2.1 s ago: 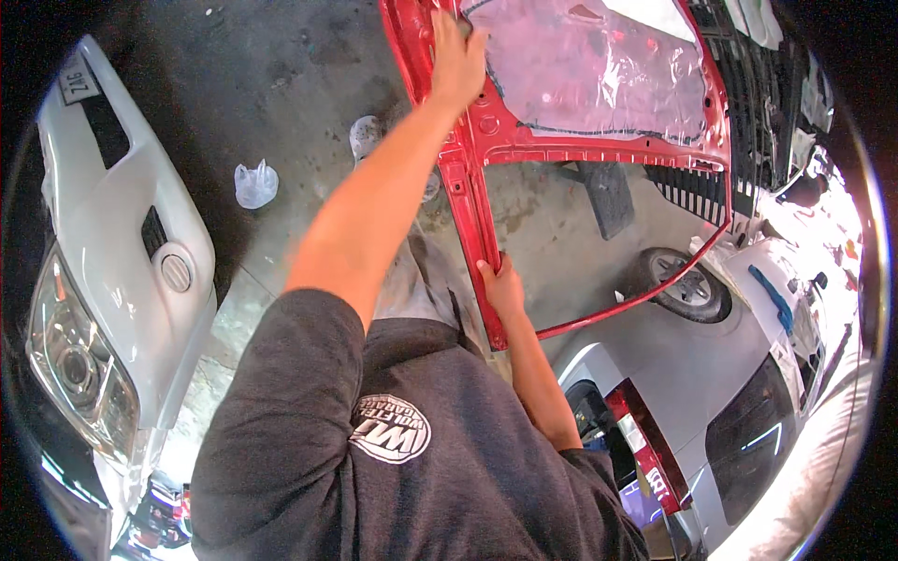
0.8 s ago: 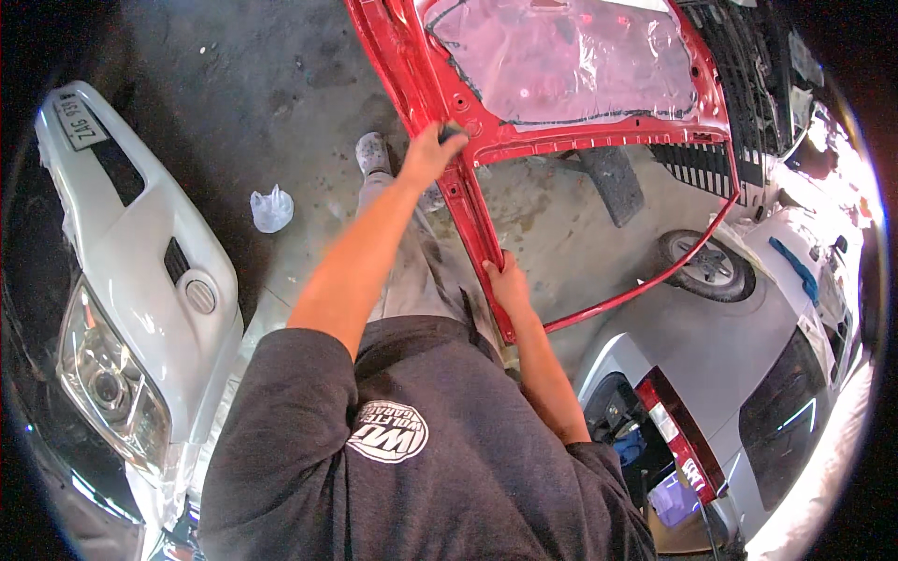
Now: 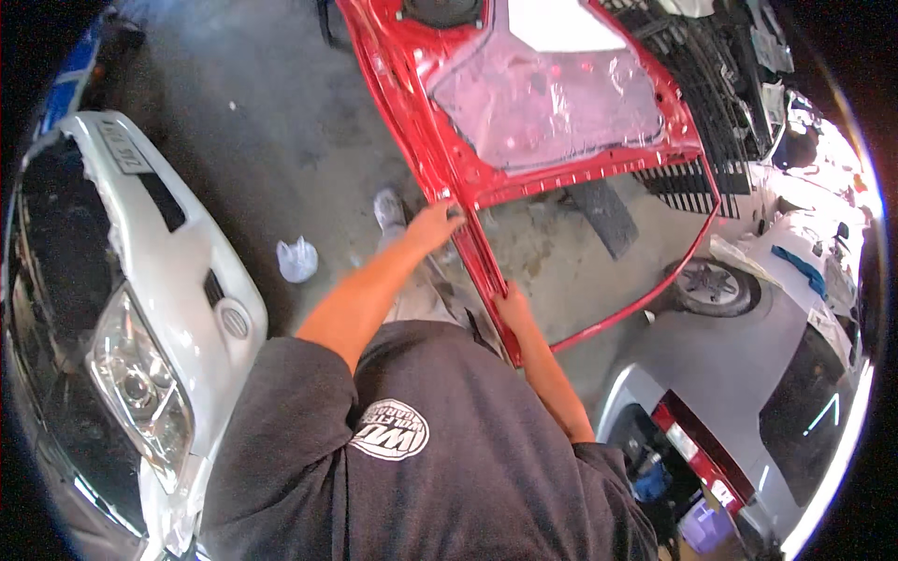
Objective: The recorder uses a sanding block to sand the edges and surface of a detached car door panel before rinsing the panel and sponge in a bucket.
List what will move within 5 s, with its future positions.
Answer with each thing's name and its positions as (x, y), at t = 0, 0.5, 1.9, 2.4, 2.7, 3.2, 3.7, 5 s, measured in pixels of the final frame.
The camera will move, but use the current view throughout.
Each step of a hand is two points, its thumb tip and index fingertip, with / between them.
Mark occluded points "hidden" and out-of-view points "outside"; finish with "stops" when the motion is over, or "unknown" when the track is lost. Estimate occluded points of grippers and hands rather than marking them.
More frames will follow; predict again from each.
small black sanding pad: (455, 213) (440, 248) (394, 418) (408, 430) (424, 472) (521, 451) hidden hidden
black sandpaper sheet with yellow backing: hidden hidden hidden hidden (540, 438) (540, 438) (540, 438) (523, 417)
left hand: (464, 213)/(454, 205) (452, 252)/(431, 248) outside outside (635, 469)/(638, 460) (550, 463)/(551, 461) (515, 422)/(516, 417) (537, 442)/(544, 438)
right hand: (492, 287)/(504, 281) (500, 271)/(516, 259) (395, 422)/(391, 423) (407, 434)/(406, 433) (427, 472)/(426, 478) (525, 454)/(527, 453) (520, 419)/(520, 414) (517, 428)/(518, 427)

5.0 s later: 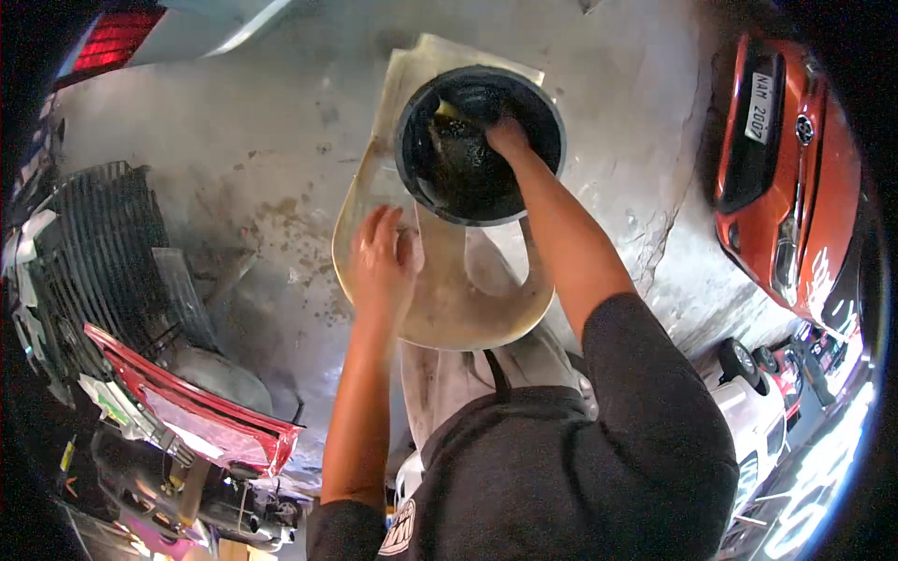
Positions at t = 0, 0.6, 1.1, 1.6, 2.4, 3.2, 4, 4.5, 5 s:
black sandpaper sheet with yellow backing: (457, 115) (496, 162) (503, 151) (475, 159) (472, 149) (492, 158) (499, 136) (460, 165) (460, 188)
left hand: (414, 223)/(402, 201) (381, 248)/(375, 232) stops
right hand: (485, 121)/(490, 106) (508, 156)/(515, 142) (517, 151)/(522, 130) (460, 194)/(460, 187) (503, 139)/(493, 134) (543, 124)/(514, 156) (572, 116)/(509, 130) (493, 133)/(487, 157) (475, 160)/(469, 144)

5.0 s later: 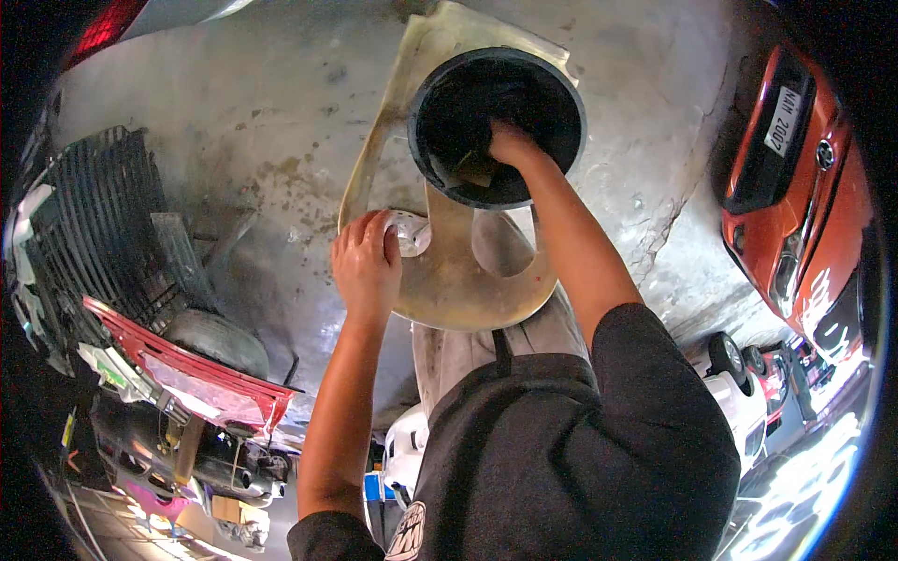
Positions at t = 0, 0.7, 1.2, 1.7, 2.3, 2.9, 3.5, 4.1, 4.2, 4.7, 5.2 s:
small black sanding pad: hidden hidden hidden (480, 153) (377, 374) (347, 454) (326, 460) (295, 427) (298, 415) (323, 375) (293, 411)
black sandpaper sheet with yellow backing: (474, 168) (451, 185) (451, 185) hidden hidden hidden hidden hidden hidden hidden hidden
left hand: (389, 227)/(385, 211) (394, 221)/(388, 205) (396, 222)/(390, 205) (392, 223)/(388, 206) (358, 385)/(358, 370) (353, 451)/(343, 452) (333, 465)/(332, 461) (321, 461)/(321, 455) (316, 462)/(316, 457) (292, 452)/(293, 446) (260, 427)/(255, 419)
right hand: (489, 136)/(484, 118) (494, 83)/(485, 59) (522, 134)/(532, 115) (488, 143)/(479, 133) (369, 362)/(360, 359) (329, 457)/(326, 453) (319, 460)/(318, 455) (295, 431)/(293, 424) (299, 419)/(295, 411) (319, 379)/(320, 370) (289, 415)/(289, 405)

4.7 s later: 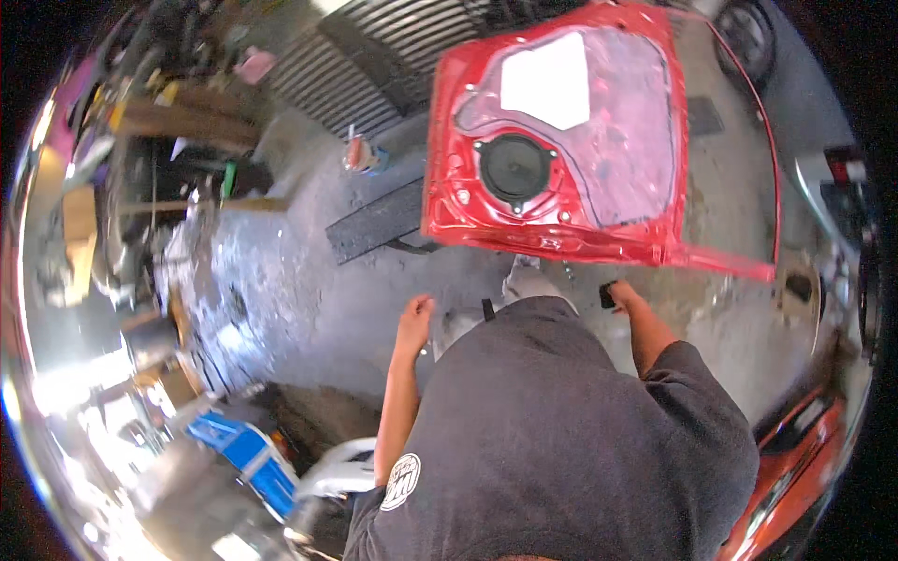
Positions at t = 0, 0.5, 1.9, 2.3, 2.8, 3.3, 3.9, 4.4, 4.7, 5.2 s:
small black sanding pad: (608, 295) (564, 270) (543, 233) (552, 238) (566, 224) (597, 237) (593, 260) (589, 238) (561, 245) (532, 240)
left hand: (430, 298)/(428, 295) (425, 211)/(421, 199) (423, 205)/(423, 203) (423, 203)/(424, 201) (423, 204)/(422, 203) stops
right hand: (602, 291)/(604, 288) (554, 266)/(562, 261) (546, 233)/(547, 237) (553, 235)/(552, 233) (562, 208)/(575, 226) (587, 228)/(602, 238) (591, 255)/(602, 262) (590, 238)/(592, 242) (573, 251)/(573, 243) (506, 237)/(533, 240)

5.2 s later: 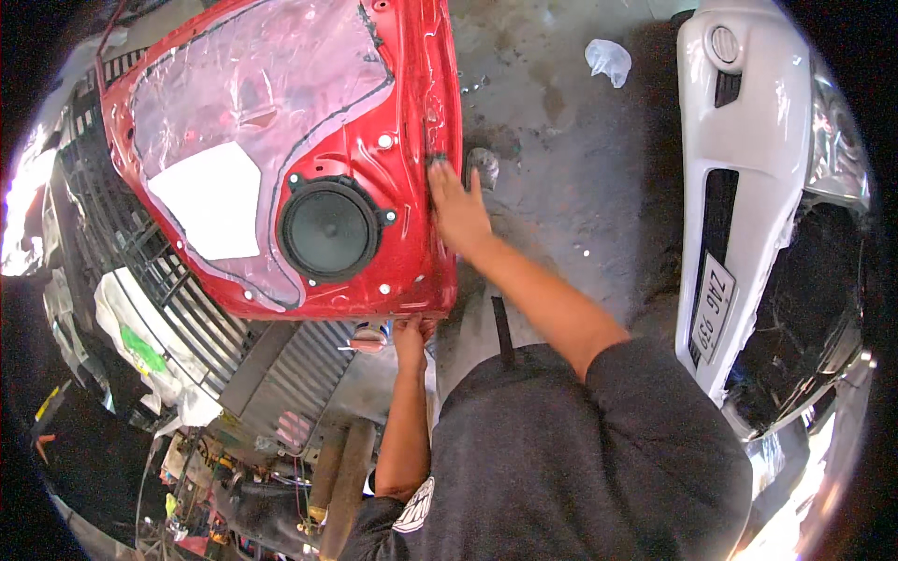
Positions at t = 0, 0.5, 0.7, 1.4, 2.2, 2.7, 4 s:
small black sanding pad: (438, 168) (434, 143) (436, 249) (431, 279) (415, 246) (425, 267) (396, 269)
right hand: (439, 205)/(437, 167) (438, 171)/(434, 141) (444, 279)/(440, 247) (428, 311)/(439, 275) (389, 283)/(414, 241) (403, 291)/(424, 250) (405, 298)/(391, 264)

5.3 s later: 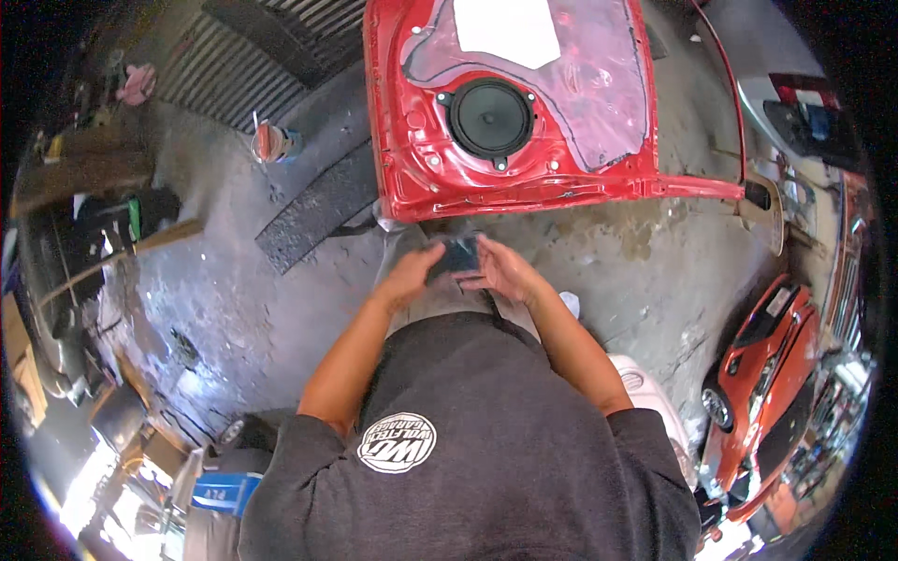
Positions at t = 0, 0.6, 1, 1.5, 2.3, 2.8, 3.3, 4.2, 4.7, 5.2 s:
small black sanding pad: (460, 255) (413, 167) (405, 157) (402, 131) (421, 6) (402, 76) (390, 99) (396, 114) (437, 190) hidden
left hand: (443, 251)/(444, 242) (447, 175)/(412, 168) (435, 162)/(404, 152) (426, 140)/(397, 125) (430, 34)/(430, 8) (420, 91)/(402, 69) (411, 109)/(394, 94) (415, 123)/(397, 110) (451, 189)/(438, 177) (425, 141)/(437, 135)
right hand: (484, 240)/(467, 245) (538, 196)/(504, 196) (536, 191)/(499, 191) (536, 192)/(499, 198) (536, 212)/(504, 202) (535, 213)/(506, 198) (532, 205)/(512, 191) (527, 201)/(502, 187) (535, 221)/(530, 226) (551, 346)/(542, 345)

